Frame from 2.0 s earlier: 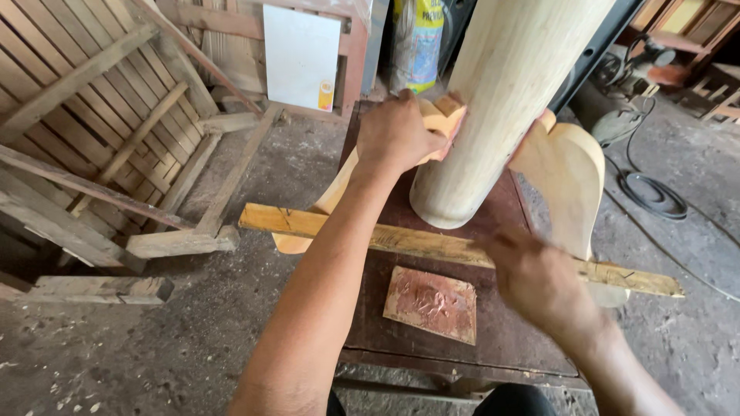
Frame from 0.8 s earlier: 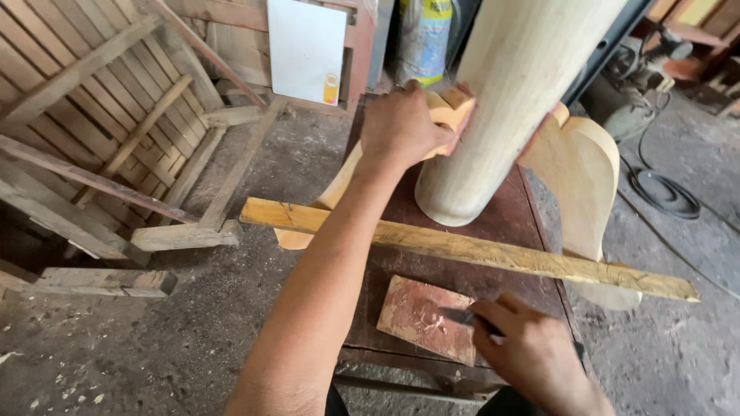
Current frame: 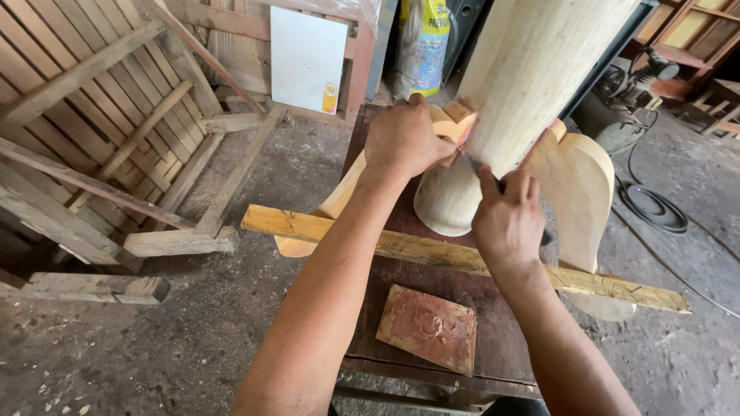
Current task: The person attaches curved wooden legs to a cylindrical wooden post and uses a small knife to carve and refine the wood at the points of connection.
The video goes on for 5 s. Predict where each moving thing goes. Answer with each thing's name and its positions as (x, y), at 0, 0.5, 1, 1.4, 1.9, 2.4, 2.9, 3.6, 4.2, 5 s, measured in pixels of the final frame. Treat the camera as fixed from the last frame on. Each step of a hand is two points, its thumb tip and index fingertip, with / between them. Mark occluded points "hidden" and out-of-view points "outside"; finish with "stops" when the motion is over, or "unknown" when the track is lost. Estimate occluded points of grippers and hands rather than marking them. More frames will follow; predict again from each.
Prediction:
small knife with a black handle: (486, 176) (486, 174) (493, 172) (478, 177) (474, 179) (482, 171) (552, 245) (520, 254) (515, 255) (519, 251)
left hand: (445, 155)/(417, 116) (447, 155)/(417, 116) (448, 153)/(417, 114) (448, 156)/(417, 114) (449, 156)/(417, 114) (450, 148)/(417, 113) (450, 148)/(421, 115) (445, 122)/(414, 120) (450, 123)/(409, 129) (435, 165)/(415, 134)
right hand: (492, 195)/(483, 168) (491, 198)/(486, 168) (501, 196)/(493, 168) (483, 202)/(477, 173) (479, 204)/(474, 177) (495, 203)/(478, 176) (554, 249)/(550, 238) (525, 253)/(528, 255) (522, 258)/(525, 261) (521, 251)/(522, 253)

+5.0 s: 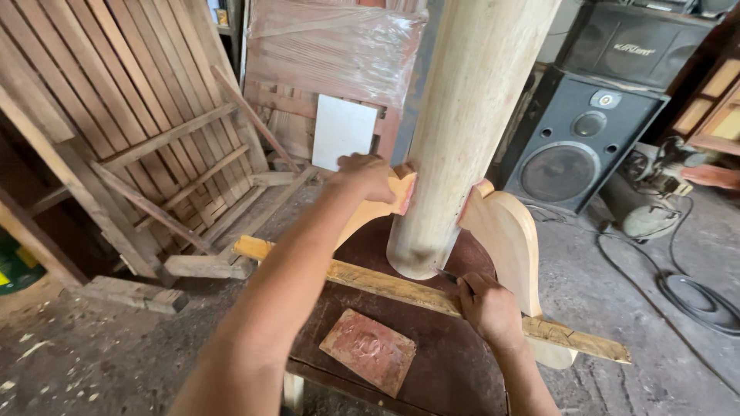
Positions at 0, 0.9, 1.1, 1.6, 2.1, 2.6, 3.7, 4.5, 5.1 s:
small knife with a black handle: (460, 281) (477, 212) (475, 205) (469, 219) (474, 214) (465, 223) (462, 214) (467, 229) (467, 211)
right hand: (460, 280)/(464, 283) (481, 232)/(481, 211) (479, 229)/(480, 206) (457, 243)/(469, 213) (478, 231)/(479, 211) (468, 235)/(473, 217) (460, 235)/(465, 211) (473, 244)/(472, 226) (467, 229)/(468, 211)

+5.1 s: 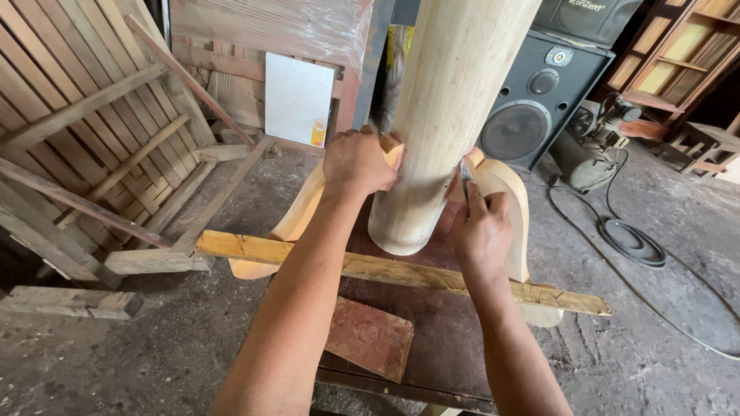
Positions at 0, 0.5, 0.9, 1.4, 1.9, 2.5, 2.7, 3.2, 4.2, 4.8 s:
small knife with a black handle: (467, 185) (463, 187) (474, 193) (469, 195) (471, 186) (466, 184) (464, 196) (461, 226) (450, 324) (462, 351)
small rectangular board with pink putty: (368, 337) (368, 337) (368, 337) (368, 337) (368, 337) (368, 337) (368, 337) (368, 337) (368, 337) (396, 353)
left hand: (387, 180)/(369, 147) (387, 180)/(369, 148) (387, 181)/(368, 148) (388, 181)/(368, 149) (388, 177)/(367, 147) (386, 179)/(368, 147) (387, 177)/(368, 147) (388, 174)/(369, 146) (361, 376)/(321, 336) (379, 387)/(359, 314)
right hand: (468, 204)/(468, 185) (462, 204)/(466, 183) (480, 204)/(482, 191) (466, 197)/(472, 202) (473, 201)/(475, 183) (462, 203)/(469, 180) (467, 210)/(473, 188) (460, 238)/(460, 218) (460, 339)/(457, 321) (455, 362)/(448, 346)

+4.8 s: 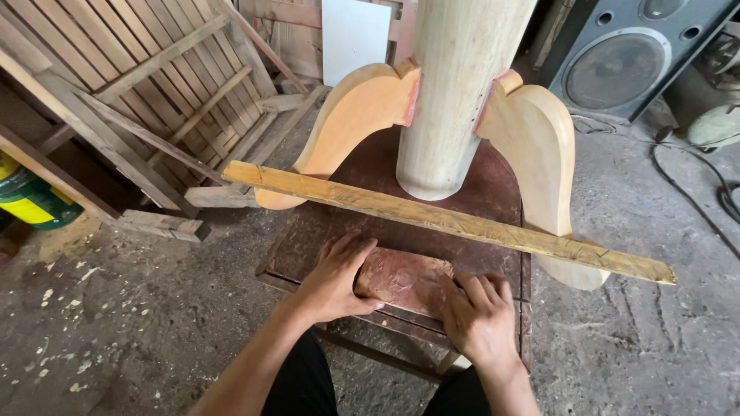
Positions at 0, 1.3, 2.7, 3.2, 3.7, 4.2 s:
small knife with a black handle: (459, 285) (507, 221) (474, 133) (474, 139) (473, 137) (527, 35)
left hand: (379, 306)/(370, 237) (404, 113)/(390, 67) (390, 117)/(388, 64) stops
right hand: (450, 295)/(445, 278) (506, 212)/(517, 201) (464, 132)/(483, 118) (465, 139)/(481, 124) (468, 133)/(483, 117) (534, 23)/(538, 0)

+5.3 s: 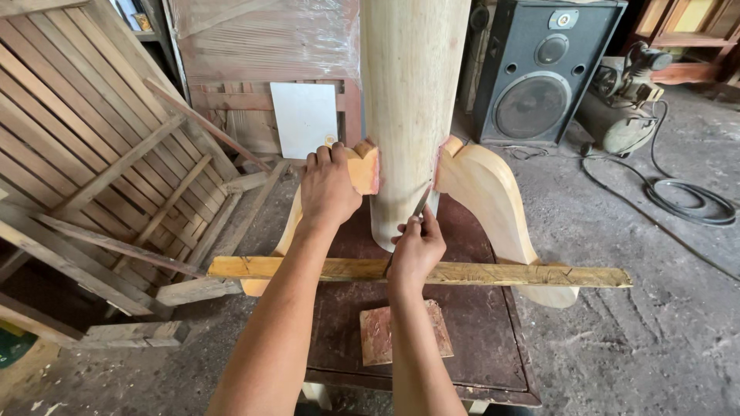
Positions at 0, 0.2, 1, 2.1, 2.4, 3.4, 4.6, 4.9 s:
small knife with a black handle: (415, 216) (416, 209) (420, 215) (403, 216) (406, 207) (411, 201) (485, 234) (453, 206)
left hand: (348, 187)/(337, 147) (349, 188)/(337, 147) (346, 187)/(335, 145) (346, 185)/(334, 146) (344, 186)/(334, 146) (342, 189)/(332, 147) (393, 322)/(367, 289) (397, 319)/(368, 288)
right hand: (414, 218)/(421, 202) (415, 210)/(423, 195) (410, 213)/(427, 200) (409, 210)/(415, 194) (411, 203)/(419, 188) (411, 197)/(422, 183) (487, 254)/(457, 239) (461, 229)/(436, 223)

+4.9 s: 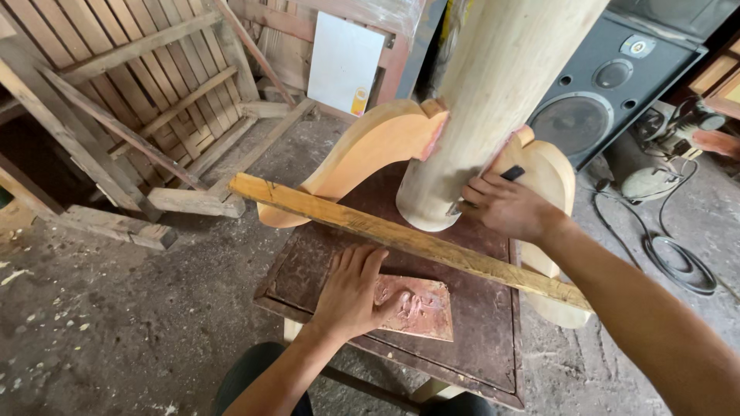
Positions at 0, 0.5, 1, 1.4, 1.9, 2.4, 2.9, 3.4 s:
small knife with a black handle: (486, 190) (478, 183) (482, 182) (472, 182) (479, 180) (490, 193) (524, 305) outside
small rectangular board with pink putty: (407, 306) (407, 306) (407, 306) (407, 306) (407, 306) (407, 306) (431, 286) outside
left hand: (403, 288)/(380, 251) (401, 286)/(378, 247) (401, 285)/(377, 245) (401, 284)/(377, 245) (399, 281)/(375, 243) (409, 292)/(383, 240) (403, 340)/(391, 257) outside/(624, 236)
right hand: (488, 215)/(462, 203) (478, 208)/(464, 197) (486, 212)/(473, 200) (478, 204)/(474, 198) (482, 203)/(458, 194) (483, 215)/(476, 204) (539, 320)/(524, 297) outside

